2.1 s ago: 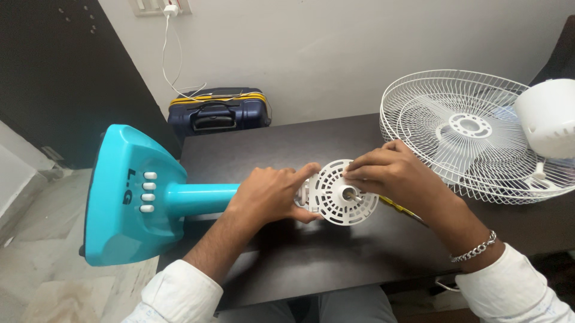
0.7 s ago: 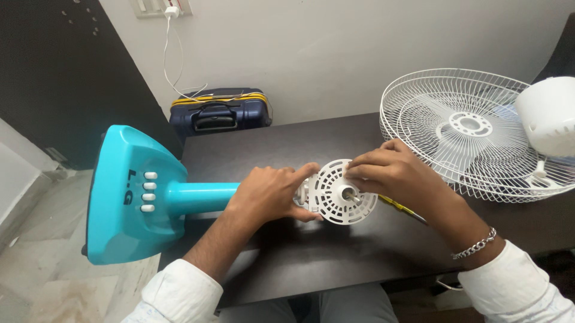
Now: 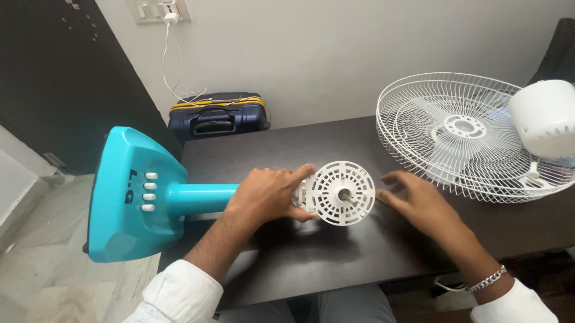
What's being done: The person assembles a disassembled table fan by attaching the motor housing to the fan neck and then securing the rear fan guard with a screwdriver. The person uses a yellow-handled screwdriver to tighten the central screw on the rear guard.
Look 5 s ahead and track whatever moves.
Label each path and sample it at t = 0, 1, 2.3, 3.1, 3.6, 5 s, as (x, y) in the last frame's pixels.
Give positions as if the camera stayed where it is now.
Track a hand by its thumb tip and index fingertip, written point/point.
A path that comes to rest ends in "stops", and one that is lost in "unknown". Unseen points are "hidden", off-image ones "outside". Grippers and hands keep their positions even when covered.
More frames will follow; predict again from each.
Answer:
yellow-handled screwdriver: hidden (403, 170) (358, 179) (354, 187) (353, 190) (348, 186)
right hand: (381, 193)/(385, 179) (404, 172)/(415, 157) (366, 189)/(362, 170) (363, 200)/(359, 187) (352, 202)/(342, 196) (349, 203)/(343, 195)

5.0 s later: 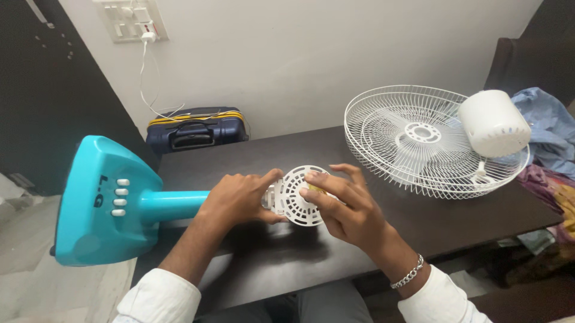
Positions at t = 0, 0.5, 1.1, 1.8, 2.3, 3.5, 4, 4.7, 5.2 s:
yellow-handled screwdriver: (314, 186) (314, 188) (315, 190) (311, 191) hidden hidden hidden (331, 171) (385, 177)
right hand: (314, 201)/(306, 193) (320, 195)/(314, 182) (303, 210)/(303, 198) (312, 207)/(307, 201) (317, 208)/(309, 193) (313, 191)/(307, 177) (306, 196)/(298, 175) (328, 171)/(339, 156) (379, 181)/(372, 169)

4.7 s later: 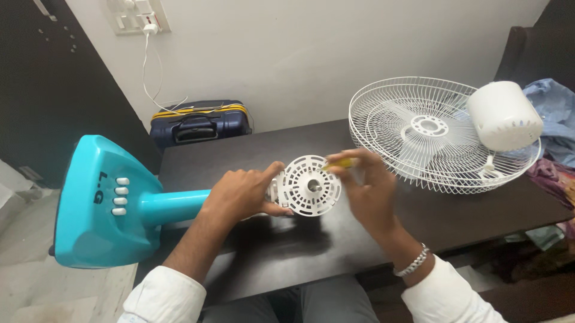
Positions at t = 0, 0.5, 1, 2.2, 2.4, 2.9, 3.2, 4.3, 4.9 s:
yellow-handled screwdriver: (336, 165) (391, 170) (371, 185) (370, 184) (369, 186) (372, 187) (369, 189) (346, 208) (327, 211)
right hand: (332, 165)/(344, 149) (384, 175)/(377, 163) (377, 187)/(369, 179) (374, 196)/(375, 188) (372, 197)/(371, 180) (374, 201)/(373, 179) (367, 202)/(370, 180) (330, 214)/(331, 202) (316, 213)/(316, 200)

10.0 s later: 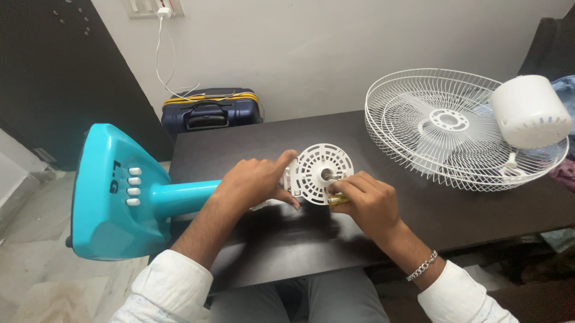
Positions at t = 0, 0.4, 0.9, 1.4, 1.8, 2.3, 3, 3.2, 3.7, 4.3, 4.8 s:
yellow-handled screwdriver: (339, 199) (335, 201) (334, 202) (342, 191) (335, 199) (339, 200) (339, 198) (364, 196) (393, 197) (353, 206) (350, 201)
right hand: (328, 207)/(333, 189) (328, 207)/(331, 189) (328, 206)/(330, 190) (327, 199)/(334, 187) (327, 207)/(329, 191) (328, 202)/(328, 188) (326, 200)/(335, 188) (347, 198)/(355, 196) (420, 185)/(391, 209) (328, 204)/(333, 189) (329, 201)/(331, 188)

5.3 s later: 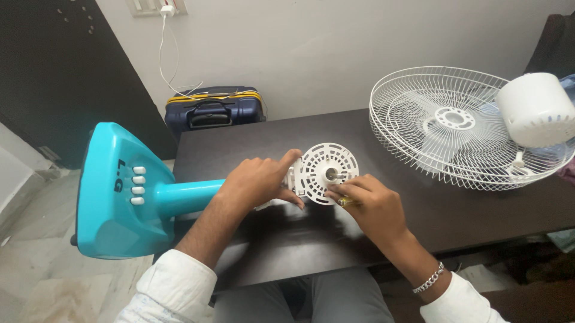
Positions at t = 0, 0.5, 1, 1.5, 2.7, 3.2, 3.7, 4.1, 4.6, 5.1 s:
yellow-handled screwdriver: (348, 201) (345, 208) (341, 209) (345, 213) (376, 194) (361, 193) (362, 196) (359, 198) (360, 196) hidden
right hand: (330, 197)/(336, 188) (333, 201)/(332, 188) (331, 197)/(334, 189) (330, 200)/(330, 190) (411, 186)/(392, 201) (397, 188)/(383, 202) (391, 199)/(380, 211) (383, 205)/(374, 216) (386, 202)/(378, 213) (323, 220)/(314, 220)

